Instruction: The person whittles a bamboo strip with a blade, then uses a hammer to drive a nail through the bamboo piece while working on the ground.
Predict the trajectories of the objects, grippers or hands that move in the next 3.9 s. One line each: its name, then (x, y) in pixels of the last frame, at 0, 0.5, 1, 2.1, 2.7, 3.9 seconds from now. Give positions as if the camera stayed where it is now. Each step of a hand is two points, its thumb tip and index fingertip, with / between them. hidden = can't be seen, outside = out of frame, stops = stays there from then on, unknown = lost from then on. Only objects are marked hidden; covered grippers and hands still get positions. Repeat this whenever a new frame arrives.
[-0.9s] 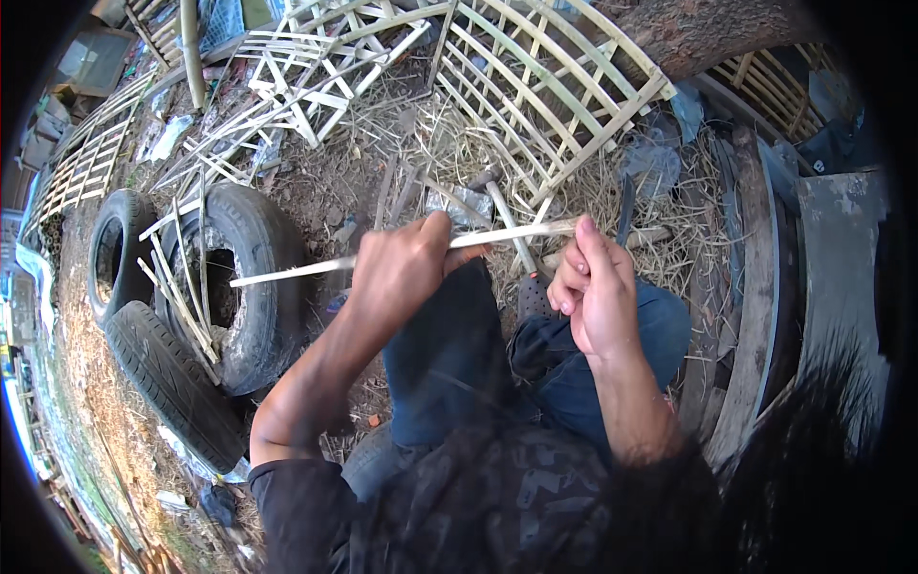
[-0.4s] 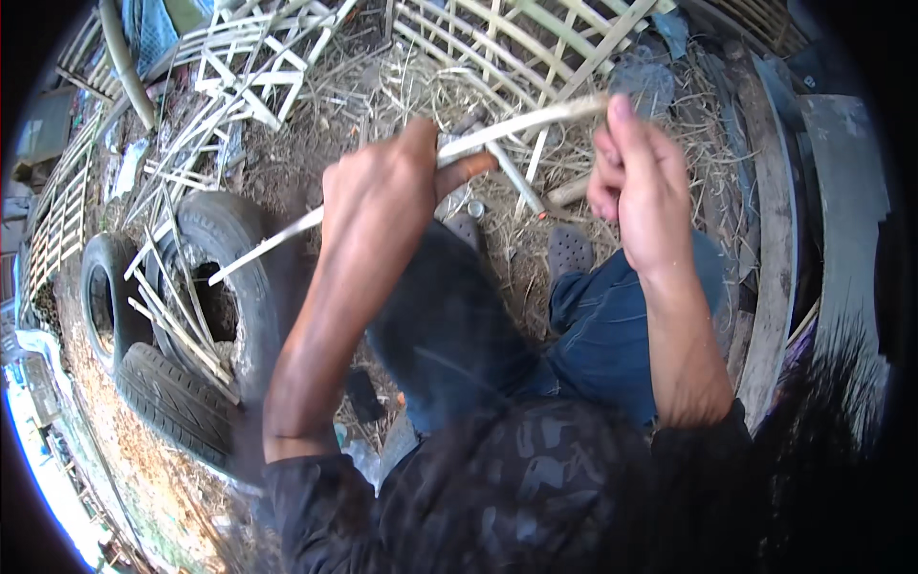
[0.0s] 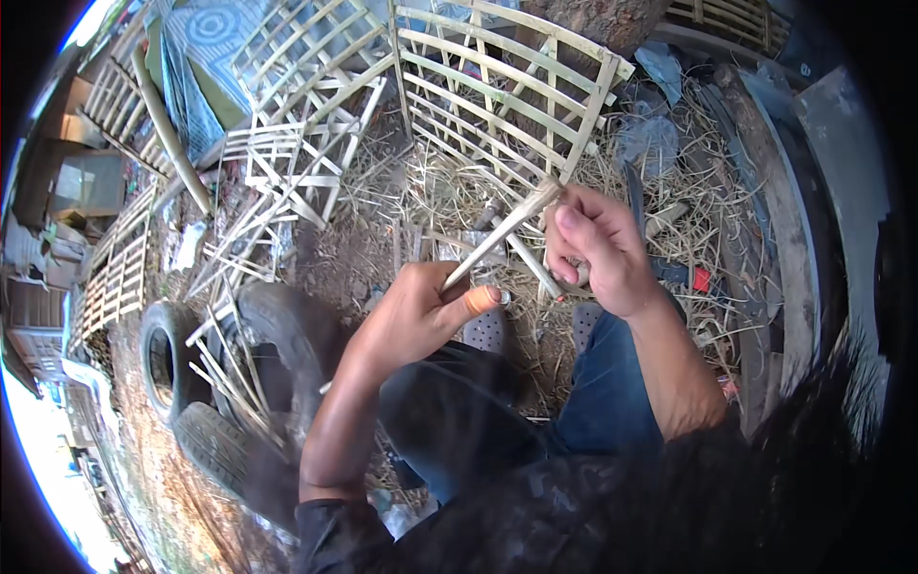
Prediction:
long pale bamboo strip: (456, 277) (438, 340) (523, 331) (539, 334) (499, 349) (427, 362)
left hand: (500, 298)/(446, 306) (470, 351)/(441, 375) (565, 339)/(523, 355) (508, 335)/(529, 367) (482, 366)/(469, 397) (490, 374)/(441, 362)
right hand: (565, 203)/(570, 247) (487, 213)/(484, 258) (554, 229)/(552, 256) (605, 219)/(588, 267) (546, 260)/(562, 308) (557, 307)/(592, 321)

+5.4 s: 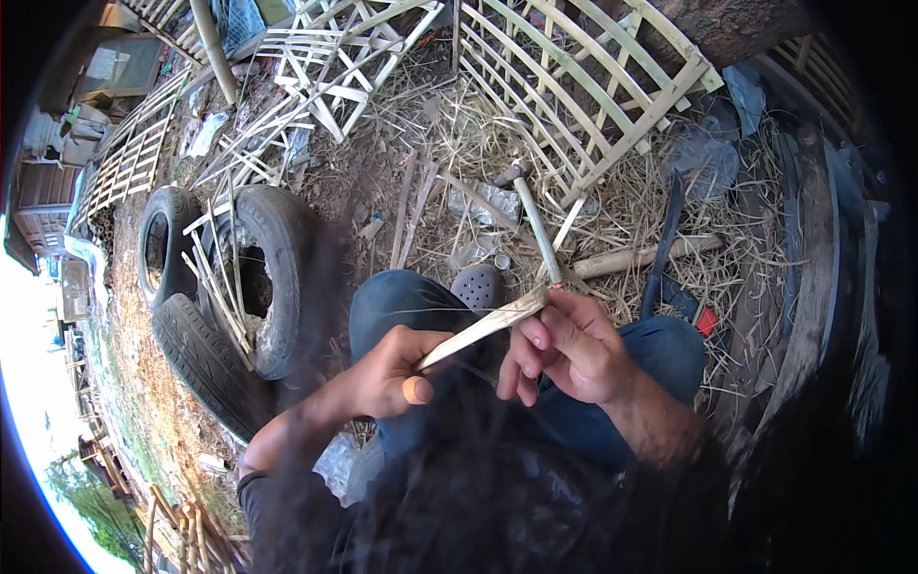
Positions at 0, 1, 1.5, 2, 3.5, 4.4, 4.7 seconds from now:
long pale bamboo strip: (423, 363) (438, 349) (438, 335) (454, 337) (714, 172) (622, 214) (622, 214)
left hand: (421, 398)/(461, 366) (494, 362)/(440, 355) (493, 342)/(443, 351) (498, 358)/(466, 350) (647, 369)/(643, 315) (387, 362)/(382, 361) (376, 349)/(373, 350)
right hand: (547, 306)/(533, 344) (533, 283)/(555, 320) (562, 279)/(550, 299) (583, 274)/(560, 294) unknown

